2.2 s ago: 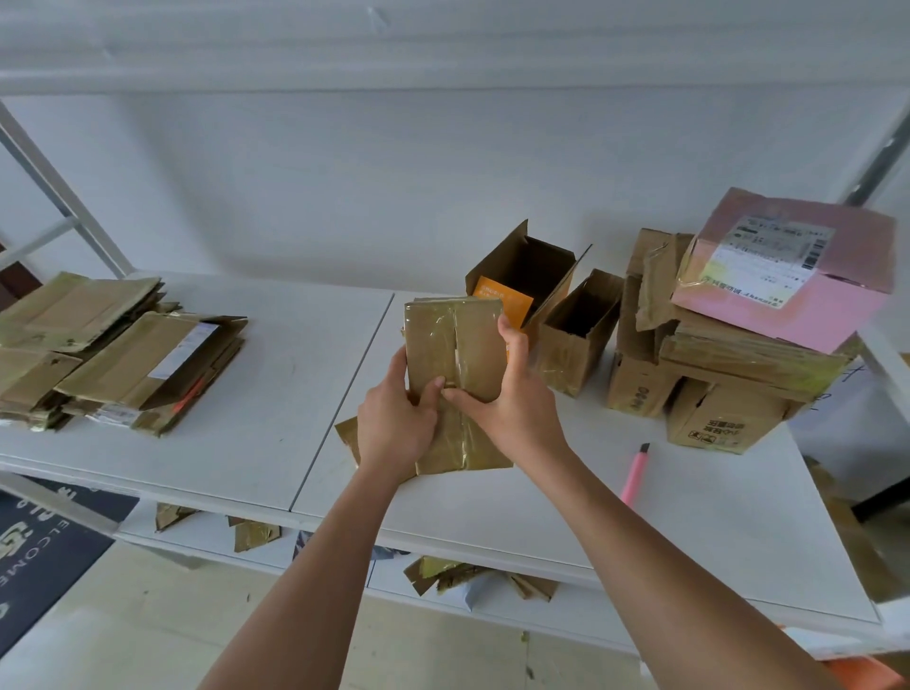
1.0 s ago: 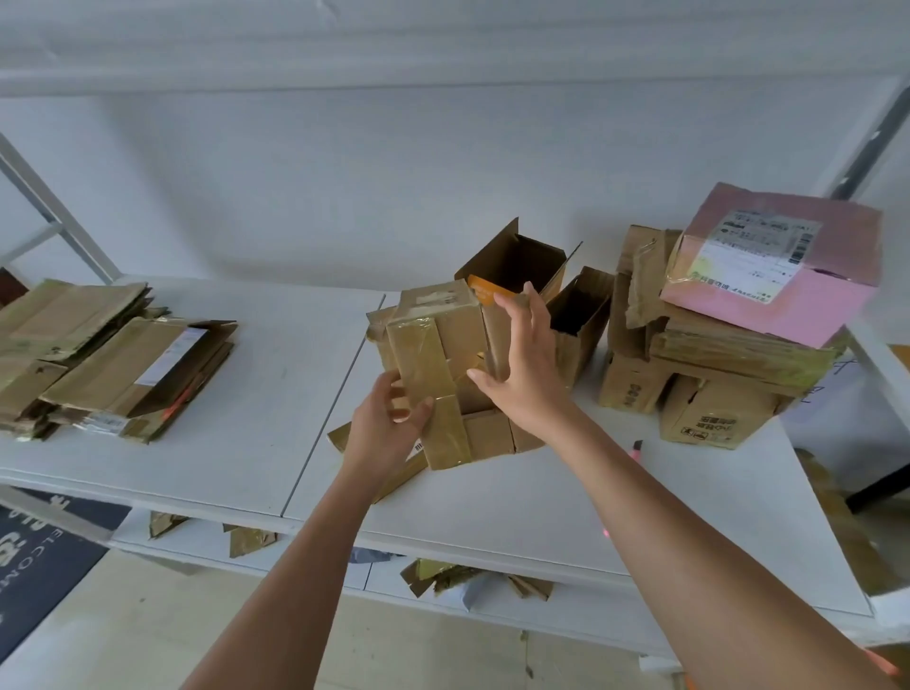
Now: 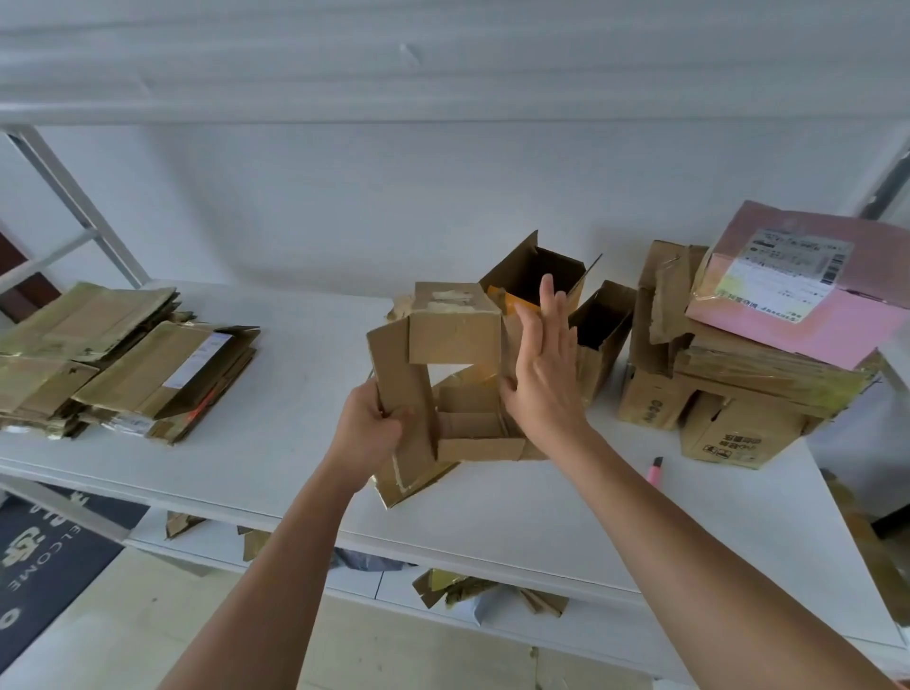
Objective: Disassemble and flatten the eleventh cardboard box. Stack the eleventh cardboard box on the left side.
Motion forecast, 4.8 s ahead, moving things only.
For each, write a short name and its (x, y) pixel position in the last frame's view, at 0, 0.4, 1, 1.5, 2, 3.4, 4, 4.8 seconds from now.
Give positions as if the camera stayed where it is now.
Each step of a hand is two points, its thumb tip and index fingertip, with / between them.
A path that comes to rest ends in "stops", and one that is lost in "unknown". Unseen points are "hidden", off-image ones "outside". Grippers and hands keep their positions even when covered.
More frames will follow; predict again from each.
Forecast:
taped brown cardboard box: (455, 384) (453, 378) (480, 382) (467, 414) (448, 468) (317, 388) (73, 350) (96, 356)
left hand: (397, 417)/(413, 404) (385, 357)/(408, 350) (445, 387)/(357, 331) (398, 447)/(430, 416) (402, 486)/(409, 477) (243, 482)/(236, 479) outside (29, 390)/(9, 358)
right hand: (507, 376)/(519, 302) (469, 369)/(509, 287) (540, 345)/(546, 369) (546, 440)/(536, 416) (486, 471)/(488, 438) (353, 399)/(399, 375) (82, 342)/(122, 309) (72, 353)/(99, 327)

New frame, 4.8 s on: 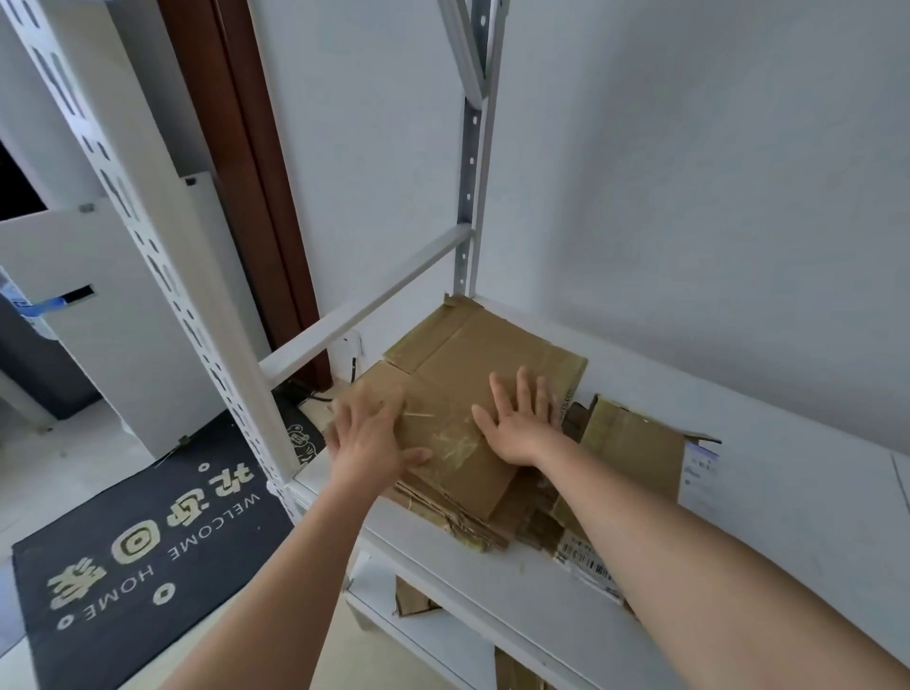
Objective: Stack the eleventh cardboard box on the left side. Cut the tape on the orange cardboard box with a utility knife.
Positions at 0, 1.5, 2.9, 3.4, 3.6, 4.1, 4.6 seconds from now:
flattened brown box with white label: hidden outside (609, 502) (600, 478) (611, 457) stops
left hand: (428, 446)/(401, 386) outside (594, 541)/(606, 489) (720, 498)/(722, 452) outside outside outside
right hand: (475, 404)/(494, 370) outside (633, 511)/(644, 473) outside outside outside outside

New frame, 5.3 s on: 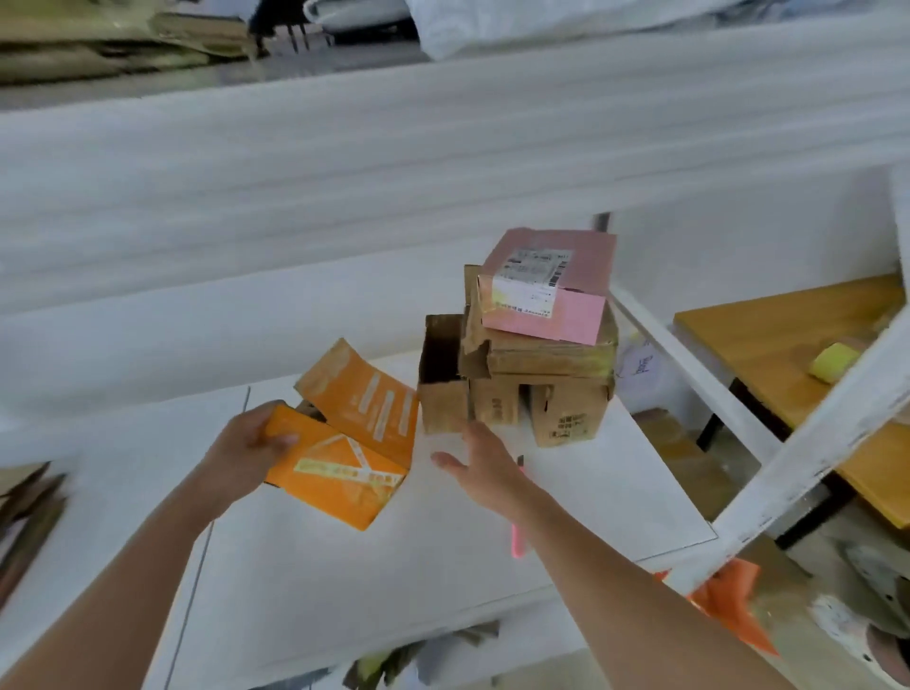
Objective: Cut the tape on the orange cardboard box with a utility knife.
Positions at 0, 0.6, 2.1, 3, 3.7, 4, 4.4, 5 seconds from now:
orange cardboard box: (346, 444) (376, 509) (401, 492) (414, 533) (420, 530) (419, 531) stops
pink utility knife: (518, 529) (518, 529) (545, 507) (415, 453) (403, 458) (398, 463) (409, 470) (439, 503)
left hand: (292, 438)/(300, 434) (272, 522)/(292, 504) (373, 461)/(317, 425) (375, 496)/(328, 463) stops
right hand: (432, 447)/(447, 413) (459, 452)/(470, 426) (557, 489)/(559, 480) (381, 442)/(386, 445) (374, 449)/(374, 449) (370, 452)/(369, 451) (379, 460)/(381, 460) (399, 497)/(406, 502)

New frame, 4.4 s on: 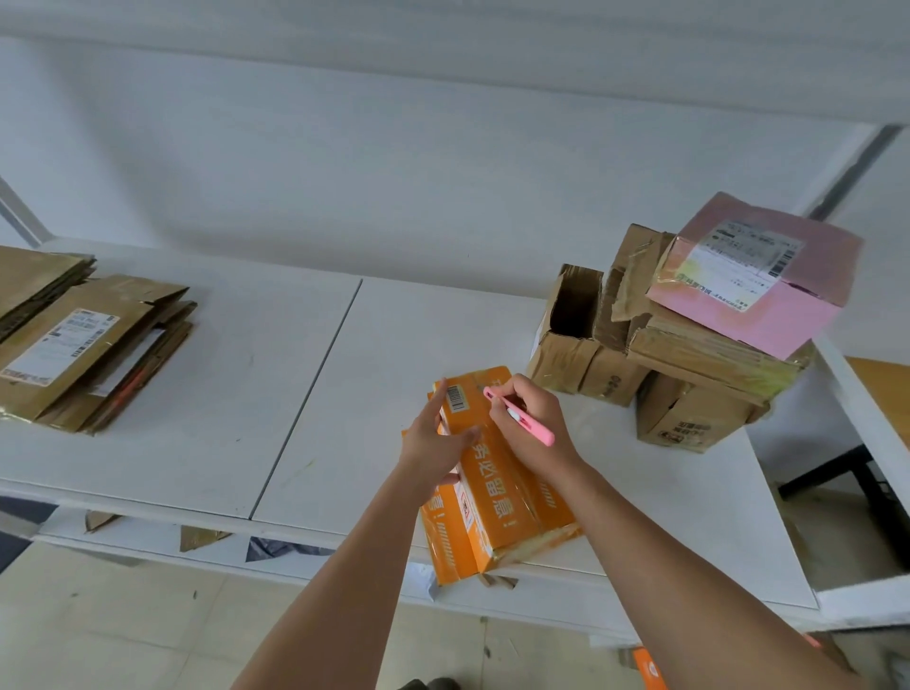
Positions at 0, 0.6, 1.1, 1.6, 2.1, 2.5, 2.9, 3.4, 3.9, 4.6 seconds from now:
orange cardboard box: (492, 474) (490, 475) (490, 474) (498, 477) (456, 454) (444, 445) stops
pink utility knife: (520, 417) (549, 463) (587, 553) (675, 617) (626, 486) (613, 471) (594, 471) (586, 466) (589, 468) (585, 479)
left hand: (477, 425)/(442, 380) (476, 427)/(441, 381) (476, 430)/(443, 385) (475, 421)/(445, 372) (434, 423)/(381, 399) (486, 450)/(445, 384) (485, 462)/(447, 383) stops
right hand: (491, 396)/(492, 397) (507, 439)/(512, 447) (540, 516)/(550, 529) (617, 556)/(621, 568) (586, 446)/(577, 451) (581, 433)/(570, 437) (563, 434)/(557, 441) (553, 432)/(549, 442) (560, 431)/(557, 438) (556, 445)/(554, 452)

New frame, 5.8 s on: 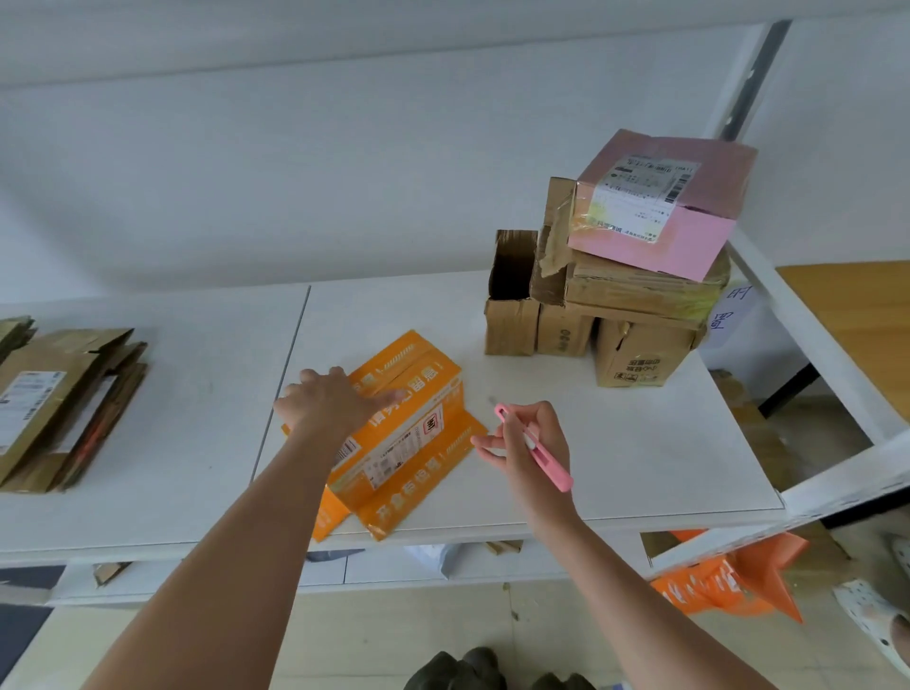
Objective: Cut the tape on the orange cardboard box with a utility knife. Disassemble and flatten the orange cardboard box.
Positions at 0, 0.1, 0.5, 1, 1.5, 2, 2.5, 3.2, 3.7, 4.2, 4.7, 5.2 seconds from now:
orange cardboard box: (387, 427) (389, 433) (411, 428) (417, 418) (420, 413) (420, 412) (421, 414) (424, 415) (437, 442) (386, 453) stops
pink utility knife: (533, 447) (516, 448) (516, 460) (549, 427) (551, 425) (550, 424) (551, 444) (605, 458) (589, 448) stops
left hand: (407, 394)/(337, 389) (407, 390)/(336, 401) (388, 387)/(330, 368) (439, 407)/(420, 362) (468, 427)/(426, 363) (465, 425)/(427, 363) (466, 427)/(426, 364) (468, 426)/(429, 365) (450, 435)/(437, 395) (383, 436)/(352, 432) (378, 441)/(352, 434) (375, 440)/(350, 434)
right hand: (505, 417)/(505, 423) (489, 417)/(490, 425) (502, 423)/(499, 429) (520, 391)/(522, 399) (524, 391)/(524, 396) (521, 394)/(521, 402) (520, 415)/(523, 424) (566, 427)/(570, 424) (583, 456)/(582, 400) (419, 433)/(419, 398) (376, 437)/(402, 385) (385, 434)/(398, 386)

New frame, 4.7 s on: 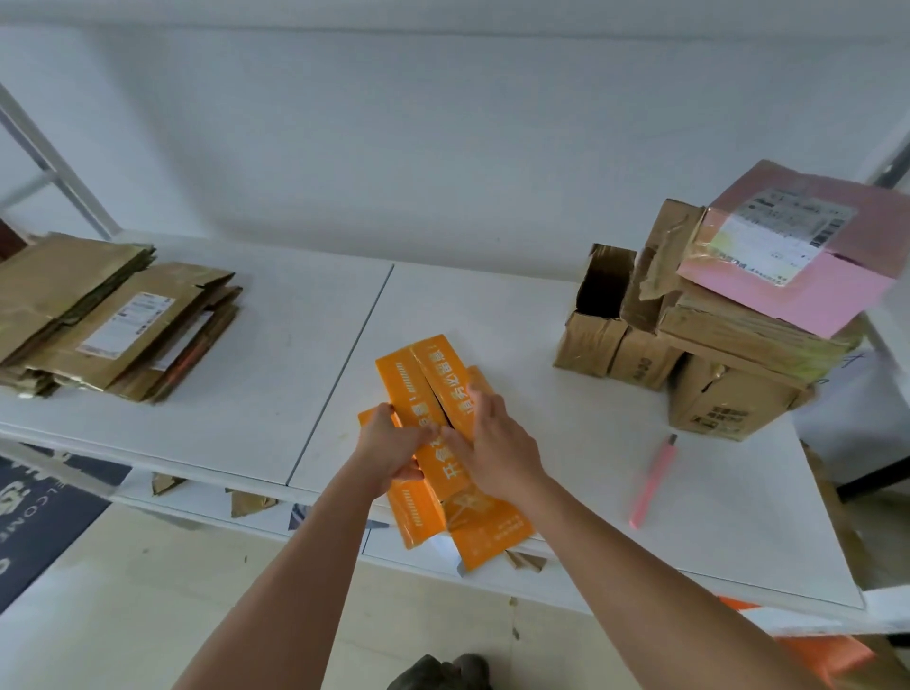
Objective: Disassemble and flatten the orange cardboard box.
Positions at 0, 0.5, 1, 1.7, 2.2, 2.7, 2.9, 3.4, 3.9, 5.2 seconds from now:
orange cardboard box: (441, 441) (441, 439) (461, 424) (450, 431) (449, 431) (438, 428) (444, 424) (453, 429) (460, 406) (439, 387)
left hand: (439, 426)/(415, 414) (436, 425)/(413, 413) (430, 419)/(414, 408) (459, 397)/(429, 410) (436, 404)/(435, 413) (399, 429)/(385, 357) (401, 435)/(387, 381) (429, 421)/(386, 367) (441, 409)/(395, 355) (350, 391)/(370, 382)
right hand: (440, 422)/(472, 378) (448, 421)/(468, 377) (519, 391)/(513, 389) (469, 434)/(495, 380) (469, 432)/(496, 380) (469, 428)/(491, 385) (505, 420)/(517, 404) (504, 408)/(527, 364) (484, 396)/(565, 356) (488, 442)/(455, 402)

